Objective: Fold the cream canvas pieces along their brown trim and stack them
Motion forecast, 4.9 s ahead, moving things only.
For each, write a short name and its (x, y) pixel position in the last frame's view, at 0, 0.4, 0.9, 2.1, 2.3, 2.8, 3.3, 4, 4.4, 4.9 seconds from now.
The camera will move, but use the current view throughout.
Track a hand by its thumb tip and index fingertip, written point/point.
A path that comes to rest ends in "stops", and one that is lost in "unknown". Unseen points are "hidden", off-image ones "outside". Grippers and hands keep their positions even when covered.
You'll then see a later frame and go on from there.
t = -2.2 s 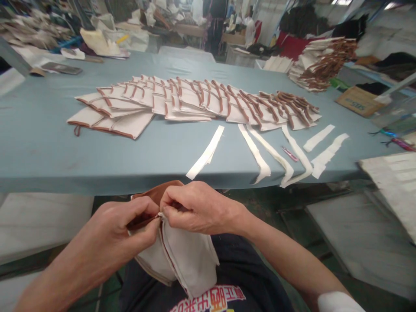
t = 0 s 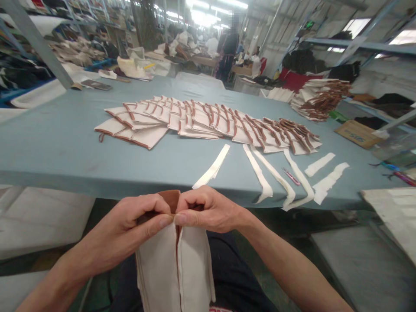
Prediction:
cream canvas pouch with brown lining: (174, 258) (179, 239) (165, 262) (169, 269) (170, 267) (172, 268) (171, 263) (170, 268) (169, 270) (170, 278)
left hand: (167, 213)/(155, 232) (159, 218)/(150, 235) (168, 224)/(162, 237) (165, 231)/(154, 247) (162, 227)/(154, 242) (170, 226)/(159, 236) (161, 224)/(165, 228) (165, 229)/(159, 246) (161, 228)/(154, 246) (164, 222)/(149, 249)
right hand: (163, 232)/(184, 225) (191, 208)/(202, 211) (169, 227)/(179, 230) (168, 231)/(175, 233) (171, 225)/(174, 227) (170, 222)/(176, 221) (169, 219)/(174, 219) (164, 235)/(177, 226) (161, 237)/(175, 228) (168, 238)/(178, 229)

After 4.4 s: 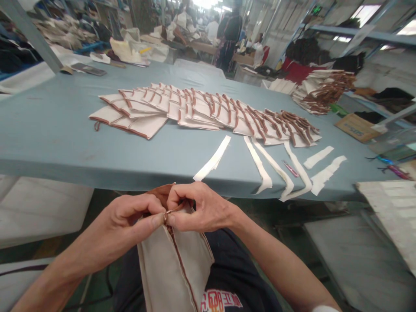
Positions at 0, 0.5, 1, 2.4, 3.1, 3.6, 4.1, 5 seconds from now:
cream canvas pouch with brown lining: (174, 255) (175, 262) (174, 262) (188, 258) (178, 258) (171, 261) (170, 230) (165, 237)
right hand: (166, 224)/(180, 215) (171, 224)/(182, 217) (164, 223)/(179, 217) (179, 216)/(181, 222) (162, 229)/(181, 226) (149, 232)/(175, 227) (186, 183)/(188, 191) (162, 234)/(173, 217)

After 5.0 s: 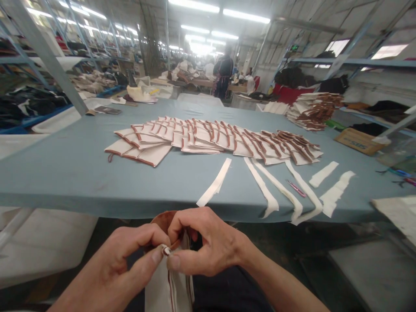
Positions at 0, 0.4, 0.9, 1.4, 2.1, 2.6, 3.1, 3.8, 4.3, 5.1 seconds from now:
cream canvas pouch with brown lining: (169, 273) (167, 284) (166, 287) (175, 294) (173, 291) (171, 290) (176, 283) (176, 292) (161, 268) (169, 266)
left hand: (162, 245)/(155, 266) (160, 257)/(152, 274) (156, 259)/(150, 276) (157, 261)/(155, 277) (161, 263)/(153, 288) (159, 246)/(150, 267) (164, 231)/(152, 251) (156, 244)/(154, 272) (146, 235)/(155, 258) (166, 243)/(163, 254)
right hand: (166, 270)/(176, 251) (161, 275)/(175, 259) (159, 266)/(169, 257) (166, 255)/(175, 264) (170, 256)/(169, 257) (169, 239)/(175, 247) (155, 246)/(156, 226) (157, 256)/(157, 241) (162, 254)/(164, 250) (181, 261)/(162, 248)

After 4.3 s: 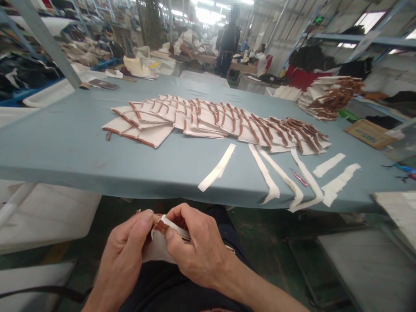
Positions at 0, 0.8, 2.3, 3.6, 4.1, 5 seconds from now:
cream canvas pouch with brown lining: (162, 244) (171, 244) (192, 221) (193, 228) (194, 217) (196, 219)
white fabric strip: (218, 168) (218, 168) (218, 168) (222, 162) (225, 153) (246, 112)
left hand: (148, 213)/(157, 235) (168, 222)/(164, 232) (193, 193)/(193, 192) (201, 195)/(204, 183) (200, 194)/(203, 185) (200, 188)/(202, 180)
right hand: (164, 232)/(166, 228) (183, 240)/(164, 226) (207, 181)/(206, 186) (235, 137)/(237, 137) (253, 113)/(258, 112) (239, 105)/(243, 114)

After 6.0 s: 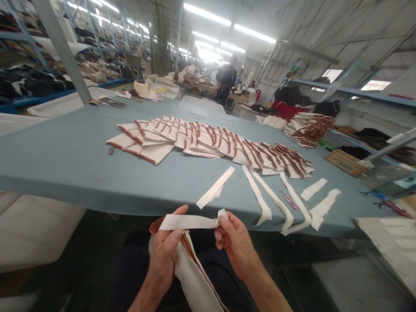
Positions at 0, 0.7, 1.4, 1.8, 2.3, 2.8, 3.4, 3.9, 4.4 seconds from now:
cream canvas pouch with brown lining: (199, 266) (184, 283) (177, 286) (179, 275) (174, 250) (166, 252) (168, 251) (172, 261) (173, 272)
white fabric strip: (192, 222) (173, 237) (178, 240) (179, 250) (181, 235) (175, 233) (179, 230) (182, 261) (181, 272)
right hand: (219, 214)/(218, 224) (195, 229)/(191, 229) (181, 233)/(180, 250) (176, 243)/(180, 253) (179, 230)/(183, 240) (171, 224)/(177, 236) (167, 223)/(175, 232) (157, 237)/(175, 240) (163, 237)/(179, 243)

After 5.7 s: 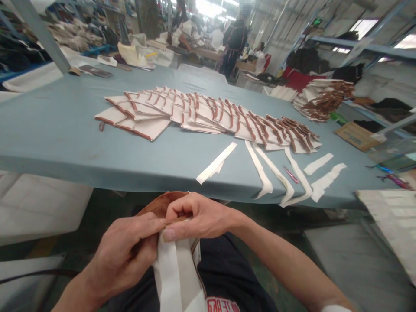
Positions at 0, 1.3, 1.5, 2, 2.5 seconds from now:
cream canvas pouch with brown lining: (179, 256) (182, 252) (170, 254) (167, 252) (173, 240)
white fabric strip: (169, 272) (175, 273) (168, 265) (174, 262) (180, 246)
left hand: (151, 228)/(169, 229) (167, 219)/(150, 248) (166, 220)/(149, 246) (164, 221)/(139, 246) (161, 212)/(145, 243)
right hand: (153, 246)/(180, 231) (167, 227)/(177, 226) (170, 222)/(177, 225) (153, 223)/(168, 221) (150, 210)/(160, 204)

